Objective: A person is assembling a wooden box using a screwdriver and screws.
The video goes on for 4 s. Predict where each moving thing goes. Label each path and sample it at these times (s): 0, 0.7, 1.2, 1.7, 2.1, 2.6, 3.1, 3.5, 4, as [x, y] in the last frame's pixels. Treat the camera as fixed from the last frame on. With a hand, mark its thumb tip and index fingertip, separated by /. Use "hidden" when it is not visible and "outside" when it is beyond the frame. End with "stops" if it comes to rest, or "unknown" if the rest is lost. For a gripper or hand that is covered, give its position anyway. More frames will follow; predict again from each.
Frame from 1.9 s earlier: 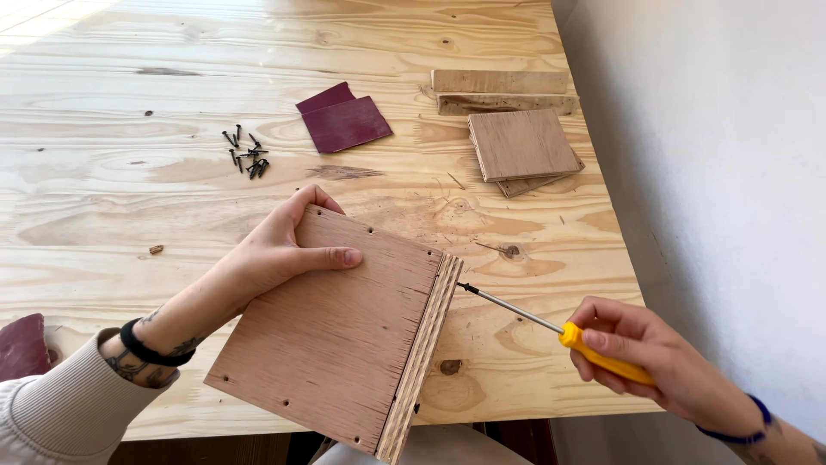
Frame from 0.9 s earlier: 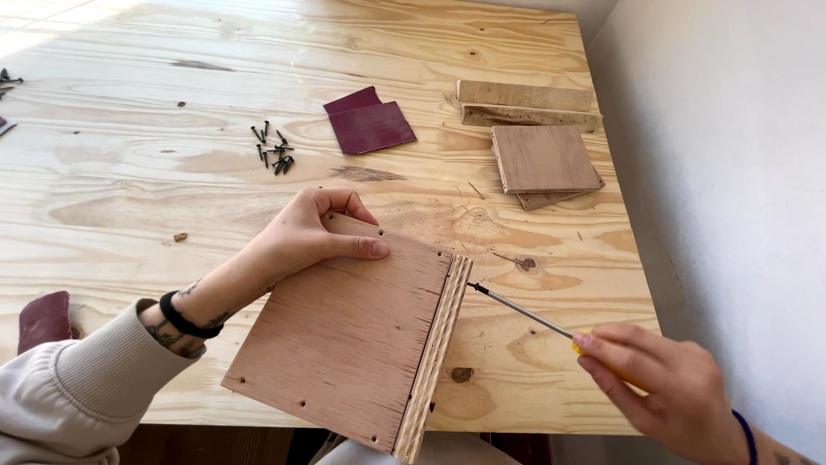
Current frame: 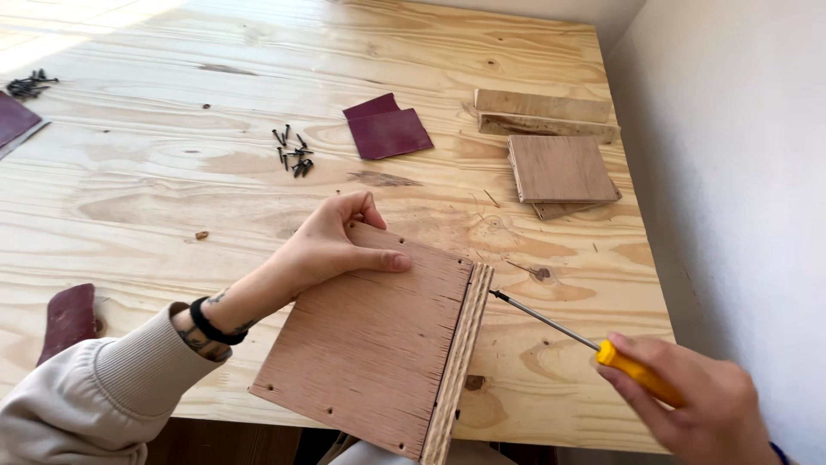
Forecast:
yellow-handled screwdriver: [604, 351] [601, 343] [607, 338] [608, 343] [610, 344] [615, 353] [611, 351] [606, 350] [617, 363]
left hand: [408, 263]/[373, 234] [415, 259]/[388, 231] [417, 256]/[400, 237] [418, 251]/[398, 237] [418, 253]/[396, 237] [422, 251]/[399, 238] stops
right hand: [605, 376]/[617, 343] [622, 351]/[596, 343] [621, 345]/[588, 328] [634, 348]/[607, 336] [624, 354]/[599, 341] [607, 359]/[633, 340] [619, 348]/[625, 369] [607, 358]/[599, 339] [619, 395]/[626, 367]

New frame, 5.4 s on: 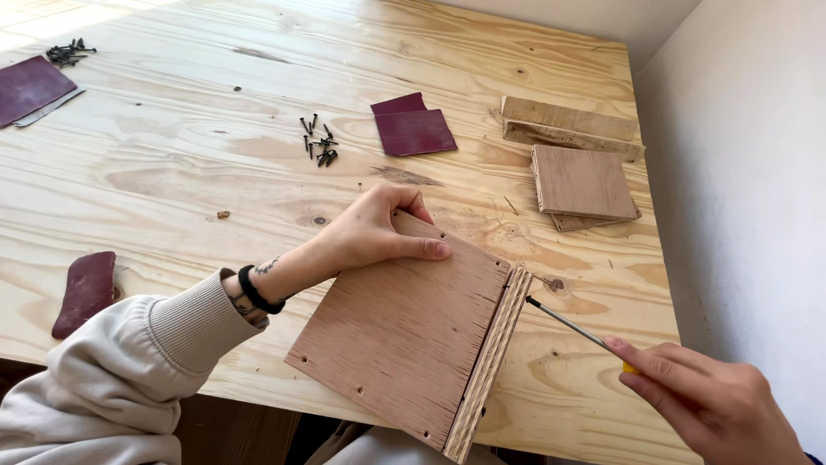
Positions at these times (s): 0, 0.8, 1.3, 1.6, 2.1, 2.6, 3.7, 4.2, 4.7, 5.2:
three-sided plywood box: [416, 335] [412, 321] [444, 239] [441, 247] [440, 254] [438, 254] [440, 253] [440, 253] [439, 256] [441, 261]
yellow-handled screwdriver: [625, 357] [623, 356] [594, 362] [572, 385] [577, 386] [575, 394] [582, 400] [588, 396] [593, 404] [592, 407]
black screw: [532, 301] [528, 282] [508, 302] [485, 333] [484, 350] [484, 354] [493, 356] [495, 357] [500, 362] [501, 367]
left hand: [449, 252]/[420, 237] [414, 234]/[409, 229] [390, 254]/[388, 247] [384, 297]/[369, 274] [378, 312]/[375, 292] [391, 327]/[385, 307] [400, 328]/[386, 305] [400, 328]/[394, 306] [404, 332]/[389, 313] [404, 338]/[389, 317]
right hand: [631, 387]/[614, 340] [624, 388]/[611, 352] [597, 384]/[590, 356] [577, 403]/[574, 376] [580, 389]/[587, 376] [573, 409]/[582, 382] [583, 407]/[585, 391] [588, 419]/[598, 391] [596, 419]/[602, 398] [593, 417]/[612, 418]

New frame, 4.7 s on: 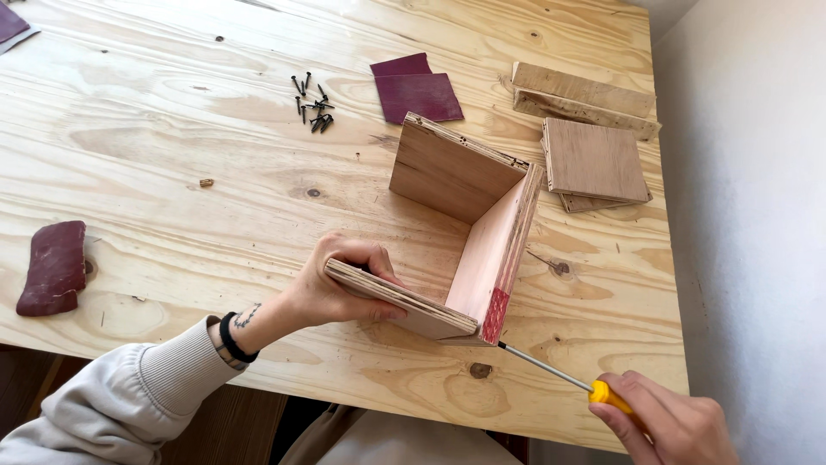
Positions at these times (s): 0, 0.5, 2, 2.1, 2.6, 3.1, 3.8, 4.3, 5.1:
yellow-handled screwdriver: [596, 391] [596, 394] [589, 394] [592, 391] [588, 395] [583, 406] [592, 391] [587, 404] [583, 420]
black screw: [501, 345] [502, 351] [498, 354] [497, 353] [488, 354] [489, 355] [489, 351] [490, 355] [491, 378]
left hand: [406, 318]/[390, 297] [405, 324]/[389, 301] [405, 325]/[392, 305] [404, 324]/[395, 302] [396, 321]/[398, 301] [401, 321]/[406, 299] [399, 320]/[389, 302] [399, 319]/[387, 301] [399, 335]/[393, 312]
right hand: [598, 406]/[606, 385] [597, 405]/[614, 405] [584, 426]/[609, 397] [598, 411]/[609, 391] [572, 406]/[603, 389] [581, 394]/[600, 444] [574, 392]/[606, 363] [575, 419]/[605, 414] [576, 417]/[621, 454]

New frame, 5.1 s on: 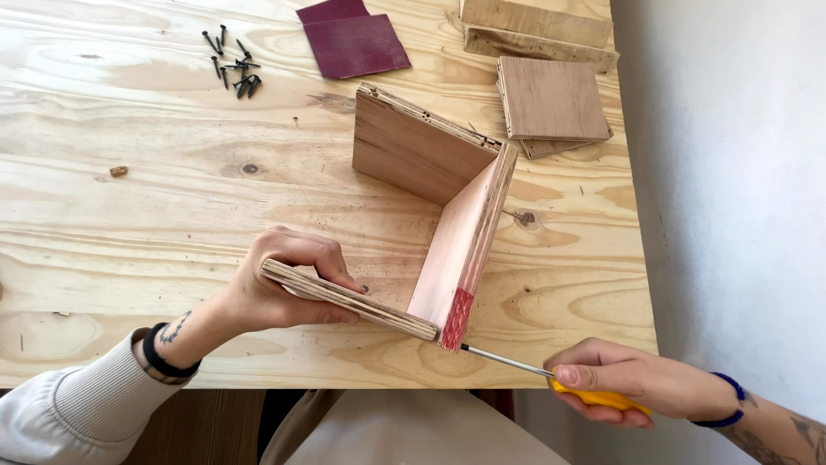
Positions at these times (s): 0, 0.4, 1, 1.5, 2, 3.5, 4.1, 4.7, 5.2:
yellow-handled screwdriver: [558, 377] [572, 350] [569, 367] [564, 375] [571, 363] [575, 367] [577, 348] [570, 346] [572, 337]
black screw: [465, 347] [468, 340] [468, 341] [472, 341] [471, 341] [467, 337] [470, 335] [474, 325] [472, 323]
left hand: [358, 322]/[349, 299] [360, 326]/[355, 302] [363, 325]/[352, 304] [364, 327]/[351, 306] [363, 330]/[350, 308] [365, 327]/[363, 304] [367, 324]/[369, 299] [370, 316]/[361, 297] [367, 317]/[362, 294]
right hand: [551, 377]/[596, 405] [558, 357]/[577, 323] [558, 382]/[578, 363] [556, 374]/[578, 405] [576, 369]/[577, 340] [557, 382]/[592, 359] [575, 353]/[586, 319] [570, 363]/[577, 354] [576, 346]/[589, 330]

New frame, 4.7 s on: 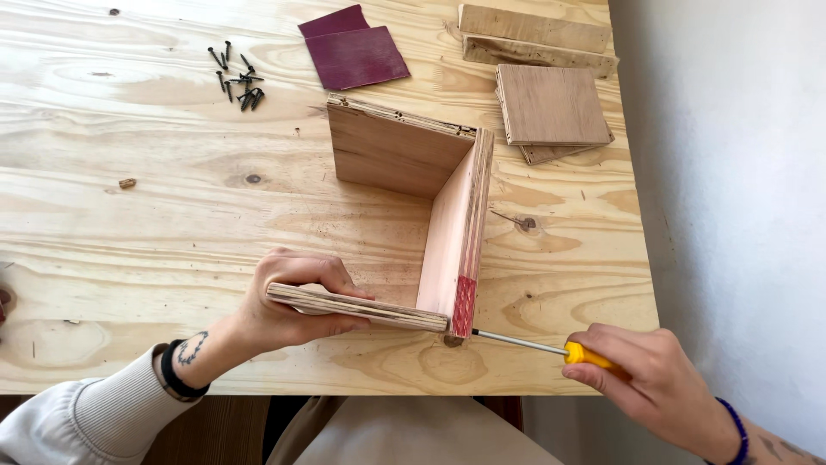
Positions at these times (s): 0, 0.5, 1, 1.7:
right hand: [571, 370]/[578, 361] [577, 352]/[590, 336] [561, 367]/[589, 344] [592, 360]/[596, 343]

